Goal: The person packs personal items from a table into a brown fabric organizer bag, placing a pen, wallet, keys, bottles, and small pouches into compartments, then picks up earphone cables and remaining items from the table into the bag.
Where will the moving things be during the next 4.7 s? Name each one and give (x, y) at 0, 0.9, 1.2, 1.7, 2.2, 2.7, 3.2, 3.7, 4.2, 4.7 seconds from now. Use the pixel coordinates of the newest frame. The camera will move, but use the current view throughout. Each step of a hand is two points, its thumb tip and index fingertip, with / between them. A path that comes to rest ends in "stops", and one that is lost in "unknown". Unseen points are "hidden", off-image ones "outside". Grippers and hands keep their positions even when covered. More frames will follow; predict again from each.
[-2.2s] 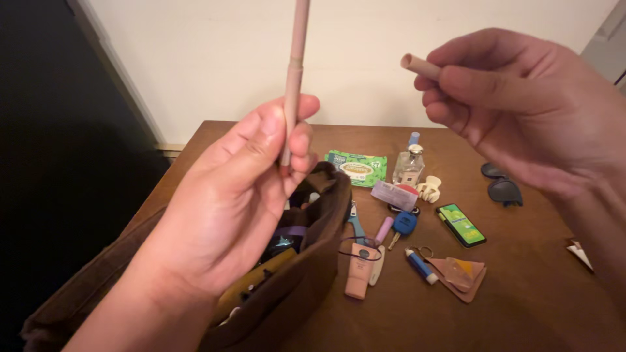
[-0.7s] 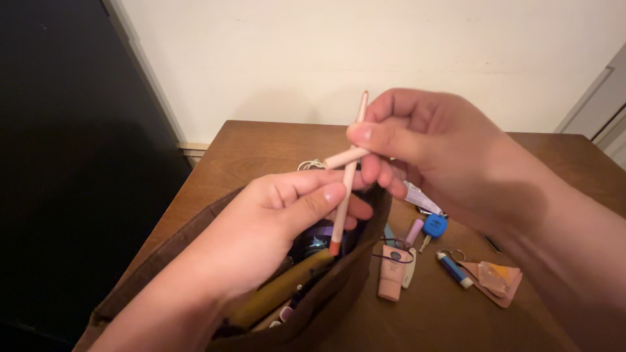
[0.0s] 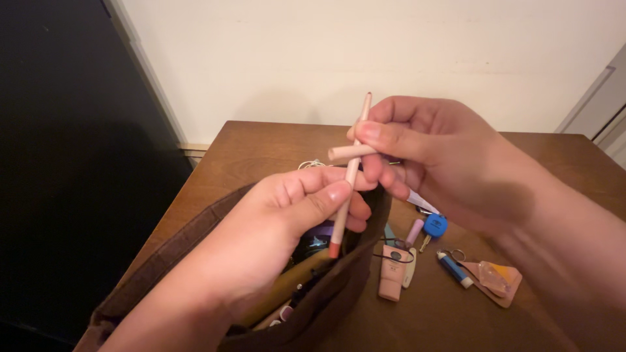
pink lip liner pencil: (351, 176) (374, 168) (349, 168) (356, 175) (358, 204) (316, 187) (304, 194) (303, 203) hidden hidden
pink pencil cap: (351, 152) (387, 144) (421, 102) (419, 107) (407, 175) (352, 167) hidden hidden hidden hidden
brown fabric organizer bag: (293, 284) (293, 284) (293, 284) (293, 284) (293, 284) (293, 284) (246, 275) (258, 276) (265, 272) (268, 269)
left hand: (341, 186)/(369, 192) (353, 173)/(394, 184) (336, 172)/(370, 184) (346, 178)/(373, 196) (345, 211)/(363, 228) (296, 203)/(293, 187) (242, 201)/(240, 181) (258, 213)/(259, 193) (287, 221)/(286, 200) (291, 224)/(287, 204)
right hand: (368, 125)/(358, 142) (410, 124)/(395, 140) (454, 93)/(442, 96) (450, 95)/(438, 99) (427, 164)/(413, 164) (352, 168)/(352, 162) (314, 178)/(305, 177) (306, 194)/(312, 195) (305, 204)/(310, 203) (304, 215)/(306, 214)

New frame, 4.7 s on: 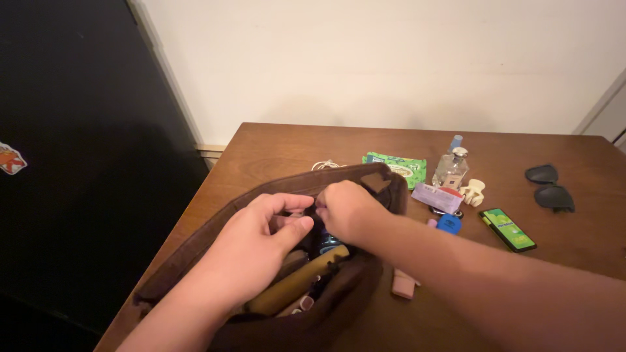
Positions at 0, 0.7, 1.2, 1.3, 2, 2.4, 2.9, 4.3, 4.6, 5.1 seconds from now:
brown fabric organizer bag: (289, 264) (266, 260) (271, 259) (273, 257) (284, 260) (267, 263) (256, 264) (302, 258) (315, 256) (267, 261)
flat green and black case: (508, 230) (508, 230) (512, 244) (536, 220) (444, 170) (342, 221) (329, 229) hidden hidden (366, 225)
clear glass perfume bottle: (451, 170) (451, 170) (451, 170) (451, 170) (451, 170) (451, 170) (451, 170) (446, 174) (459, 154) (411, 161)
left hand: (311, 221)/(306, 202) (358, 291)/(340, 263) (338, 284)/(321, 276) (335, 281)/(322, 282) (357, 289)/(353, 277) (363, 294)/(345, 277) (349, 306)/(328, 283) (387, 243)/(384, 215) (403, 233)/(395, 205) (295, 233)/(299, 222)
right hand: (320, 214)/(322, 213) (490, 234)/(509, 213) (492, 247)/(493, 241) (506, 226)/(503, 224) (424, 154)/(412, 113) (357, 199)/(350, 186) (369, 206)/(364, 202) (450, 171)/(455, 156) (483, 141)/(487, 133) (450, 131)/(435, 137)

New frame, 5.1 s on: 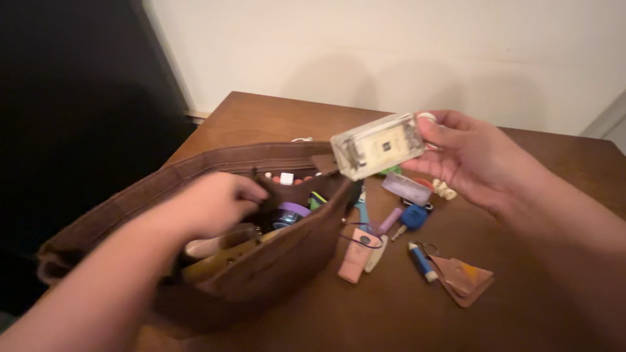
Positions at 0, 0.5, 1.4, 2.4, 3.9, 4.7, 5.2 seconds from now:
brown fabric organizer bag: (215, 235) (219, 238) (201, 245) stops
clear glass perfume bottle: (381, 146) (296, 190) (291, 218) (301, 217) (306, 229) (302, 228) (296, 220)
left hand: (255, 210)/(262, 199) (292, 218)/(290, 216) (266, 246)/(259, 235) (303, 238)/(291, 204) (306, 243)/(294, 210) (278, 250)/(274, 218) (240, 305)/(252, 282)
right hand: (425, 117)/(411, 122) (317, 168)/(326, 151) (292, 217)/(286, 194) (313, 206)/(305, 186) (300, 218)/(301, 193) (308, 226)/(304, 196) (300, 222)/(295, 194)

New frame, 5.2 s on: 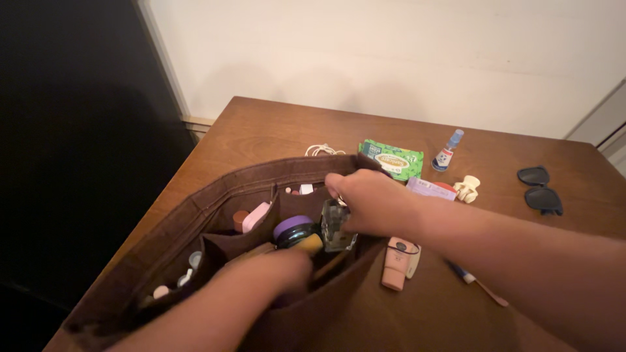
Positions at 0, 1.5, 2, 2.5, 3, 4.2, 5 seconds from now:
brown fabric organizer bag: (240, 259) (240, 259) (240, 259) (240, 259) (240, 259) (251, 274) (252, 270)
small blue spray bottle: (447, 152) (447, 152) (449, 158) (464, 141) (380, 125) (309, 269) (316, 295)
left hand: (285, 314)/(290, 289) (458, 204)/(456, 177) (465, 224)/(455, 194) (473, 201)/(477, 179) (179, 245)/(155, 197) (171, 279)/(166, 262) (182, 237)/(167, 191)
right hand: (343, 227)/(336, 198) (448, 175)/(445, 158) (452, 155)/(451, 141) (503, 127)/(495, 128) (428, 88)/(413, 85) (308, 276)/(279, 265) (310, 249)/(290, 239)

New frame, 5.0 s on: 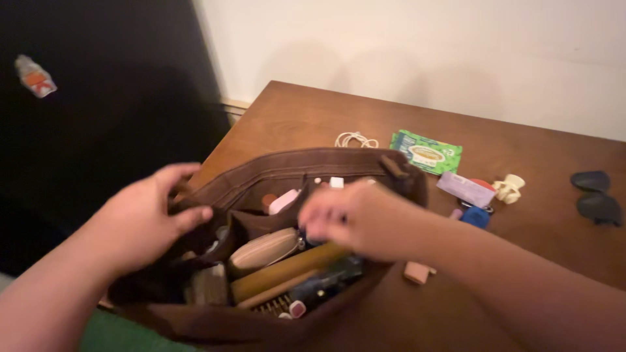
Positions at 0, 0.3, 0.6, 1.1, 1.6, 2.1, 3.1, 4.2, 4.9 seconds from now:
brown fabric organizer bag: (274, 249) (288, 243) (266, 243) (269, 248) (264, 247) (268, 243) (271, 253) (270, 250) (285, 245)
small black zip pouch: (417, 176) (417, 176) (417, 176) (417, 176) (417, 176) (410, 182) (303, 207) (297, 251) (292, 249)
left hand: (211, 212)/(200, 168) (284, 175)/(273, 125) (297, 195)/(288, 178) (298, 193)/(294, 167) (244, 181)/(240, 162) (241, 186)/(231, 170) (226, 219)/(224, 192) (240, 198)/(232, 174) (256, 178)/(248, 179)
right hand: (330, 235)/(311, 223) (485, 160)/(474, 146) (500, 228)/(496, 214) (499, 182)/(501, 168) (466, 179)/(461, 167) (399, 195)/(422, 205) (348, 191)/(322, 176) (337, 244)/(315, 232) (347, 254)/(341, 243)

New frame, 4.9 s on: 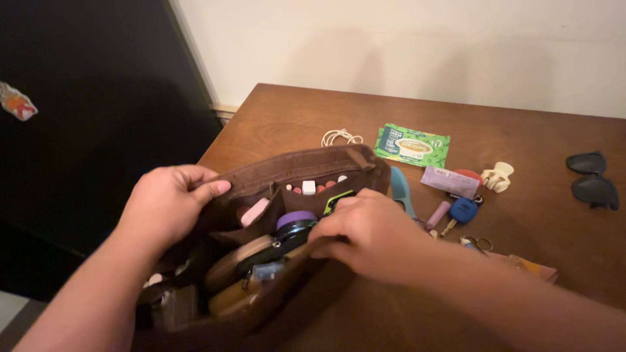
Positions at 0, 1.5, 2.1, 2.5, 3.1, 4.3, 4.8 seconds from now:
brown fabric organizer bag: (259, 254) (274, 242) (286, 242) (279, 248) (274, 249) (293, 240) (287, 252)
pink makeup brush: hidden hidden (377, 161) (243, 137) (219, 210) (223, 203) hidden
teal comb: (401, 192) hidden hidden hidden hidden hidden (176, 198)
left hand: (227, 189)/(220, 191) (251, 235)/(268, 260) (193, 248)/(179, 209) (202, 259)/(193, 230) (197, 258)/(184, 241) (188, 236)/(190, 224) (179, 251)/(201, 238)
right hand: (319, 258)/(313, 247) (328, 120)/(319, 127) (370, 180)/(372, 165) (239, 146)/(243, 131) (237, 220)/(227, 218) (351, 173)/(359, 165) (183, 212)/(168, 187)

